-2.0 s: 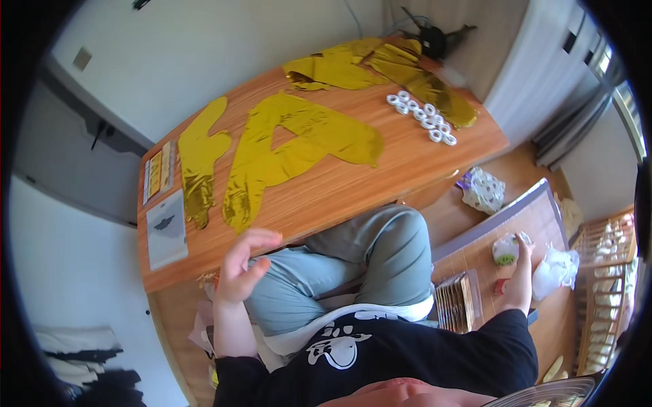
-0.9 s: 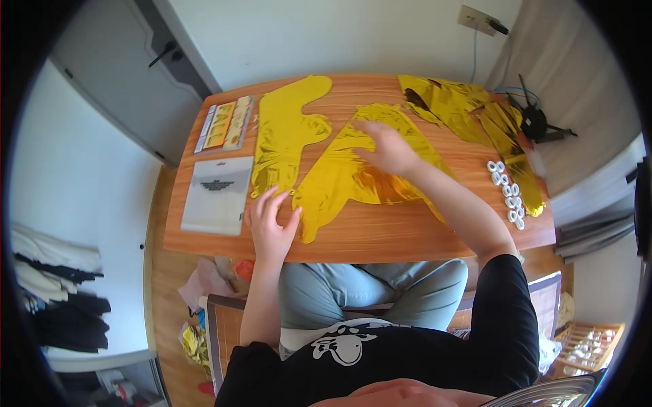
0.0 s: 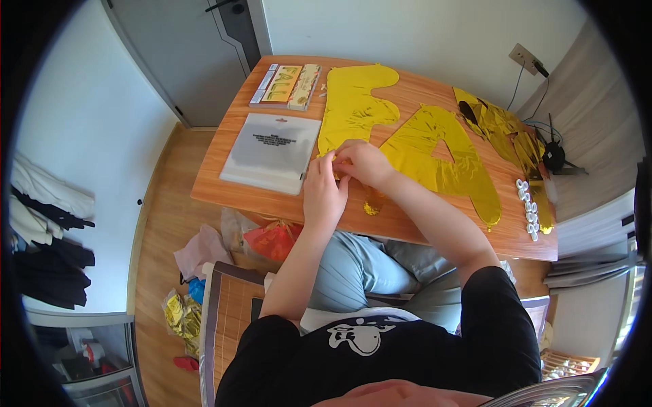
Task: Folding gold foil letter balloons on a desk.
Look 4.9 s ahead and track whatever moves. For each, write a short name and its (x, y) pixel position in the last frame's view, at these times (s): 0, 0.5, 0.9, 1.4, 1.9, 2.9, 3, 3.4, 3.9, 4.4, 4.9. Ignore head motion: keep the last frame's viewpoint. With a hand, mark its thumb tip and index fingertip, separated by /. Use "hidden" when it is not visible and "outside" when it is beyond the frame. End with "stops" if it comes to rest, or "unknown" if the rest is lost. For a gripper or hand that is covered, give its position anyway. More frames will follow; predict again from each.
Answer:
gold foil letter A balloon: (433, 173) (433, 173) (433, 173) (433, 173) (433, 173) (404, 161) (403, 164) (406, 176) (400, 184) (399, 182) (405, 159)
gold foil letter F balloon: (349, 107) (349, 110) (352, 103) (343, 99) (427, 50) (444, 171) (447, 172) (448, 187) (443, 183) (465, 153) (465, 153)
left hand: (345, 176)/(333, 153) (345, 176)/(329, 152) (342, 175)/(332, 152) (340, 177)/(332, 157) (340, 177)/(334, 160) (368, 211)/(375, 193) (368, 214)/(375, 199) (370, 210)/(373, 199) (366, 210)/(372, 199) (363, 207)/(368, 196) (345, 190)/(350, 183)
right hand: (339, 170)/(338, 166) (339, 167)/(337, 160) (334, 136)/(340, 139) (339, 117)/(348, 109) (493, 40)/(491, 40) (447, 236)/(448, 223) (441, 252)/(445, 234) (442, 240)/(448, 222) (440, 239)/(444, 223) (457, 244)/(459, 227) (568, 307)/(571, 294)

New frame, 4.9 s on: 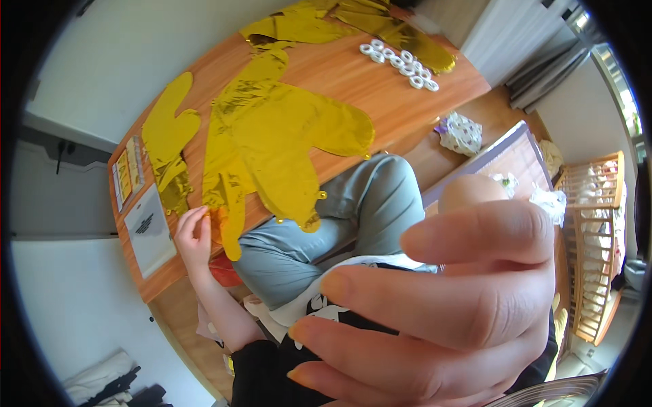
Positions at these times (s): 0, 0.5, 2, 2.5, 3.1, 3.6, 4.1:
gold foil letter L balloon: (392, 31) (392, 31) (382, 27) (379, 28) (382, 28) (386, 27) (389, 26)
left hand: (202, 220)/(201, 212) (188, 218)/(187, 210) (410, 68)/(408, 54) (405, 63)/(406, 54) (408, 64)/(407, 56) (407, 57)/(408, 56) (411, 49)/(410, 47)
right hand: (418, 259)/(380, 247) (466, 39)/(460, 31) (425, 64)/(423, 56) (419, 69)/(418, 56) (421, 62)/(420, 60) (430, 62)/(430, 49) (429, 64)/(429, 56)

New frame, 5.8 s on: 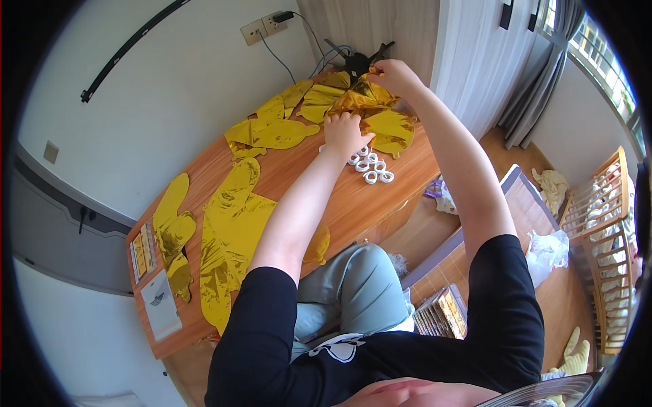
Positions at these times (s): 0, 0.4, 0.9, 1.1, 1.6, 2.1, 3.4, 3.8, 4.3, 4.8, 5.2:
gold foil letter L balloon: (351, 99) (344, 40) (347, 209) (298, 268) (236, 309) (238, 248) (233, 247) (231, 256) stops
left hand: (371, 135)/(358, 119) (379, 139)/(357, 123) (298, 131)/(347, 133) (308, 261)/(320, 245) (246, 345)/(262, 329) (224, 212)/(198, 197) (231, 231)/(216, 212) (224, 234)/(203, 209) (230, 268)/(208, 225) (230, 267)/(205, 223) (232, 245)/(216, 214)
right hand: (366, 77)/(377, 74) (381, 7)/(391, 7) (365, 302)/(369, 296) (345, 356)/(340, 342) (317, 251)/(309, 226) (243, 158)/(251, 158) (282, 218)/(275, 213) stops

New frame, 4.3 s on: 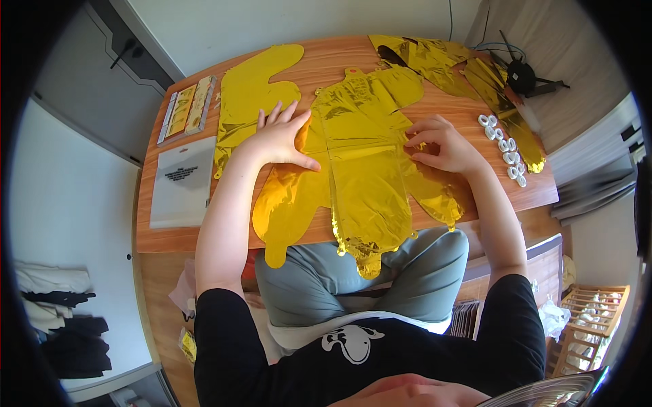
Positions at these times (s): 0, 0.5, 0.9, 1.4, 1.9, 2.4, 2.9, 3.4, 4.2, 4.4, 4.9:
gold foil letter F balloon: (404, 88) (404, 88) (404, 88) (404, 88) (404, 88) (404, 88) (404, 88) (405, 87) (374, 133) (377, 139) (376, 142)
gold foil letter L balloon: (367, 161) (367, 161) (367, 161) (367, 161) (367, 161) (367, 161) (367, 161) (372, 160) (355, 170) (362, 171) (361, 172)
left hand: (316, 175)/(307, 111) (315, 174)/(306, 108) (341, 150)/(331, 105) (334, 158)/(331, 110) (342, 139)/(331, 103) (347, 154)/(332, 106) stops
right hand: (420, 157)/(413, 146) (421, 159)/(414, 146) (420, 158)/(412, 144) (419, 158)/(412, 144) (421, 156)/(413, 141) (421, 156)/(413, 143) (421, 155)/(413, 142) (414, 94)/(422, 85) (352, 70)/(360, 46) (361, 63)/(360, 58) (362, 85)/(360, 77)

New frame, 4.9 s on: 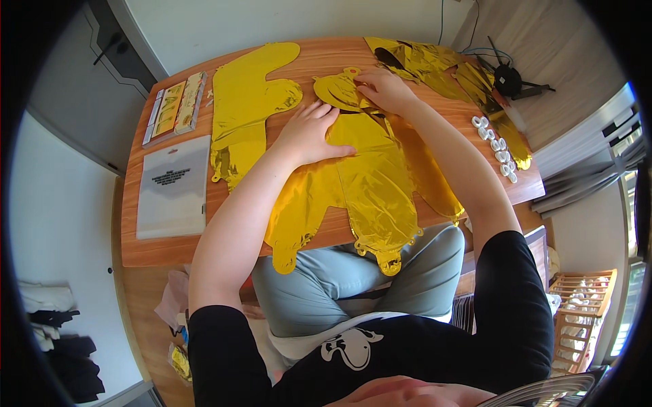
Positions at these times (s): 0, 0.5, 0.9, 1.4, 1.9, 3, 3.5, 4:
right hand: (359, 86)/(356, 78) (353, 93)/(350, 75) (347, 100)/(352, 71) (400, 98)/(405, 79) (455, 196)/(458, 185) (374, 193)/(368, 180) (385, 135)/(382, 113) (375, 143)/(370, 109)

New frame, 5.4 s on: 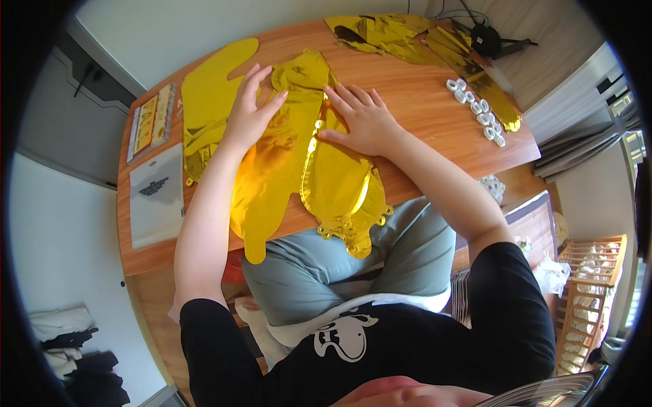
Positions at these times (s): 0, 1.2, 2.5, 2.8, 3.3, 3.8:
gold foil letter A balloon: (285, 168) (284, 160) (286, 142) stops
gold foil letter L balloon: (324, 153) (327, 152) (332, 164) stops
left hand: (288, 95)/(271, 68) (332, 78)/(321, 69) (345, 161)/(353, 148) (349, 179)/(359, 161) (361, 188)/(372, 173) (301, 194)/(316, 174)

